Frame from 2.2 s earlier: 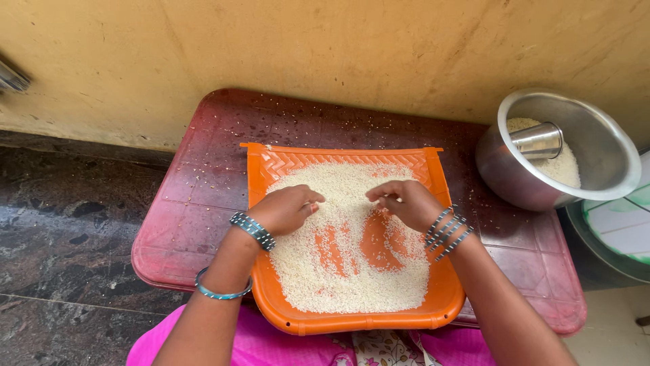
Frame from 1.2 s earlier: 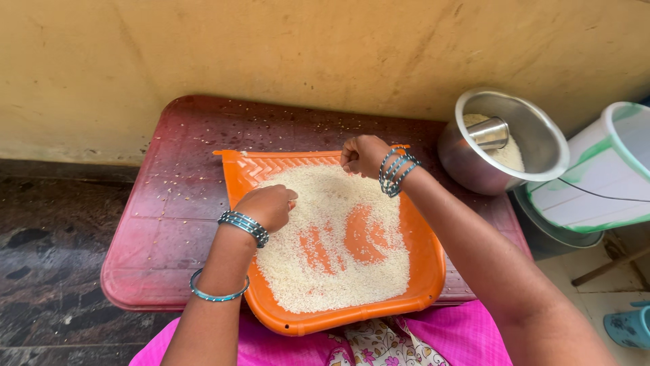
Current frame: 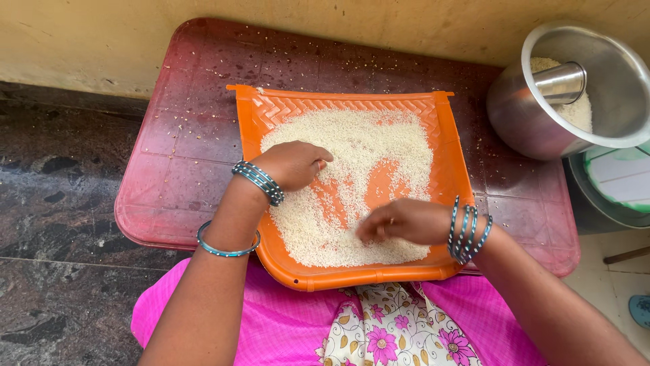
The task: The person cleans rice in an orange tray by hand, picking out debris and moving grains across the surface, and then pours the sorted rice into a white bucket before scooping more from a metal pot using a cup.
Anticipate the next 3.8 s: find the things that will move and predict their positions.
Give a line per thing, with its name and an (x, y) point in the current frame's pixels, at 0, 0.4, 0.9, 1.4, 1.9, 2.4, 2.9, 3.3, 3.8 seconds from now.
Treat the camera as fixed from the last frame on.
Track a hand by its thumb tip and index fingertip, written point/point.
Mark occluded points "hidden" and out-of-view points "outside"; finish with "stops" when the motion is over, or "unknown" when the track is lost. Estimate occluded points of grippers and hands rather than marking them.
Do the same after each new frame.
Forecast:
left hand: (323, 166)/(330, 162) (302, 158)/(309, 152) (299, 153)/(306, 147) (291, 151)/(301, 145) (290, 152)/(301, 148) (280, 145)/(289, 143) (281, 148)/(295, 138) (282, 145)/(294, 136) (280, 141)/(290, 134)
right hand: (381, 230)/(363, 234) (433, 156)/(413, 152) (353, 245)/(339, 251) (417, 135)/(400, 127) (330, 208)/(309, 194) (360, 176)/(348, 166) (308, 197)/(303, 193) (345, 147)/(350, 151) (356, 116)/(347, 104)

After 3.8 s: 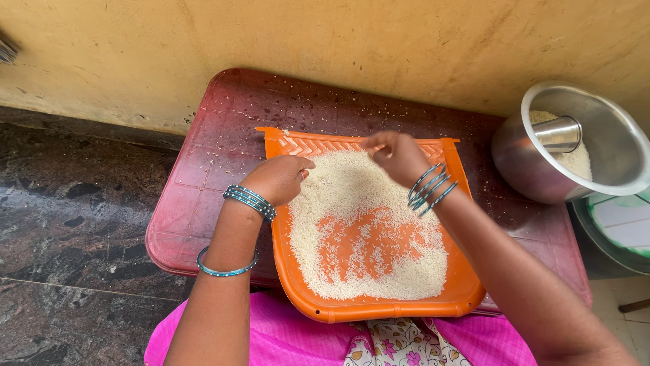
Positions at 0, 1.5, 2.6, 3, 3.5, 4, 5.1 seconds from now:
left hand: (302, 175)/(310, 169) (307, 178)/(315, 173) (317, 191)/(324, 185) (325, 195)/(334, 188) (347, 218)/(352, 213) (317, 202)/(324, 195) (318, 193)/(323, 188)
right hand: (371, 156)/(363, 145) (423, 152)/(410, 152) (442, 197)/(422, 185) (442, 261)/(430, 268) (460, 198)/(441, 184) (422, 285)/(418, 286) (401, 282)/(387, 295)

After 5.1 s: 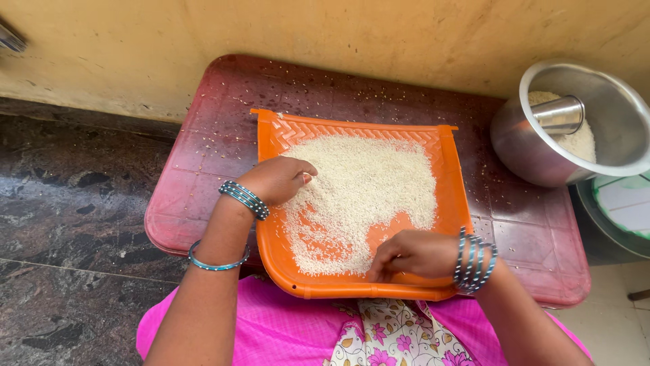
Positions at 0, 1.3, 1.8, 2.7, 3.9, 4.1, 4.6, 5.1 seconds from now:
left hand: (307, 179)/(313, 174) (311, 175)/(317, 170) (306, 174)/(314, 170) (310, 177)/(318, 174) (314, 179)/(320, 175) (314, 179)/(319, 175) (344, 196)/(352, 186) (357, 206)/(363, 205)
right hand: (389, 266)/(375, 278) (435, 113)/(438, 94) (435, 192)/(428, 187) (448, 159)/(443, 162) (363, 212)/(364, 206) (366, 199)/(369, 196) (403, 183)/(402, 174) (418, 197)/(419, 187)

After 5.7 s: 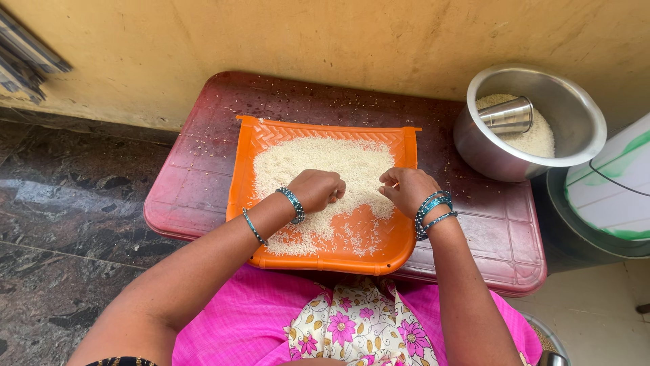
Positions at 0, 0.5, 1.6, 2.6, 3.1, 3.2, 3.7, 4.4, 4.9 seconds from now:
left hand: (331, 197)/(336, 199) (337, 195)/(330, 191) (323, 217)/(340, 211) (295, 215)/(299, 225) (295, 184)/(302, 184) (295, 175)/(307, 169) (324, 209)/(330, 208) (251, 175)/(252, 170) (239, 147)/(259, 147)
right hand: (381, 190)/(385, 182) (385, 183)/(388, 179) (388, 185)/(392, 180) (380, 214)/(366, 217) (373, 191)/(363, 183) (394, 180)/(382, 170) (397, 175)/(397, 164) (408, 199)/(403, 195) (417, 204)/(406, 202)

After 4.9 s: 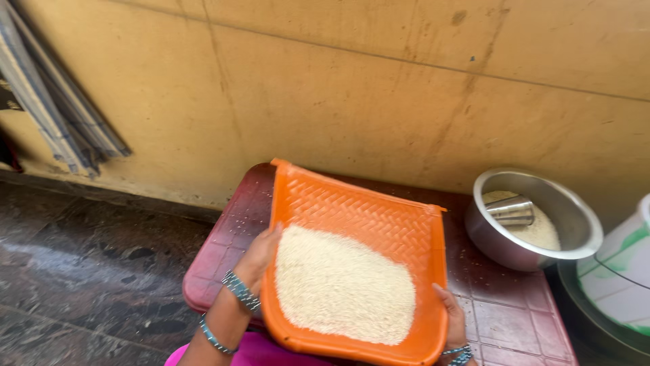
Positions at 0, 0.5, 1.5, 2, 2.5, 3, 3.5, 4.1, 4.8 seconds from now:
orange plastic winnowing tray: (355, 266) (364, 268) (352, 264) (352, 264) (352, 264) (352, 264) (352, 262) (355, 274) (360, 238)
left hand: (281, 226)/(297, 226) (289, 233)/(305, 230) (300, 222)/(309, 218) (300, 220)/(308, 214) (294, 216)/(300, 205) (285, 216)/(282, 200) (287, 238)/(291, 234) (284, 230)/(307, 228) (270, 208)/(302, 206)
right hand: (438, 288)/(428, 285) (444, 283)/(435, 281) (326, 249)/(325, 246) (400, 199)/(397, 194) (388, 220)/(378, 216) (422, 218)/(425, 200) (436, 285)/(430, 276) (449, 293)/(424, 278) (471, 252)/(440, 238)

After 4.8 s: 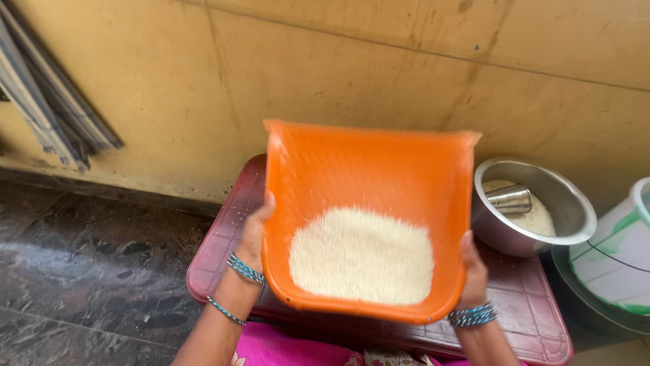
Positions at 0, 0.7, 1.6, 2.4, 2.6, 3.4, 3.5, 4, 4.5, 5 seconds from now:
orange plastic winnowing tray: (366, 222) (351, 224) (352, 246) (359, 181) (345, 257) (339, 238) (338, 240) (355, 253) (348, 239) (348, 239)
left hand: (273, 195)/(304, 193) (262, 208)/(291, 206) (274, 214)/(298, 218) (233, 185)/(266, 177) (262, 225)/(284, 218) (262, 216)/(282, 221) (263, 225)/(279, 228) (286, 245)/(289, 258) (290, 201)/(293, 198) (307, 217)/(311, 213)
right hand: (469, 235)/(438, 222) (450, 239)/(416, 227) (441, 243)/(412, 241) (468, 222)/(430, 209) (433, 267)/(412, 253) (422, 237)/(398, 241) (420, 238)/(398, 238) (435, 257)/(424, 263) (454, 259)/(450, 255) (444, 252)/(440, 246)

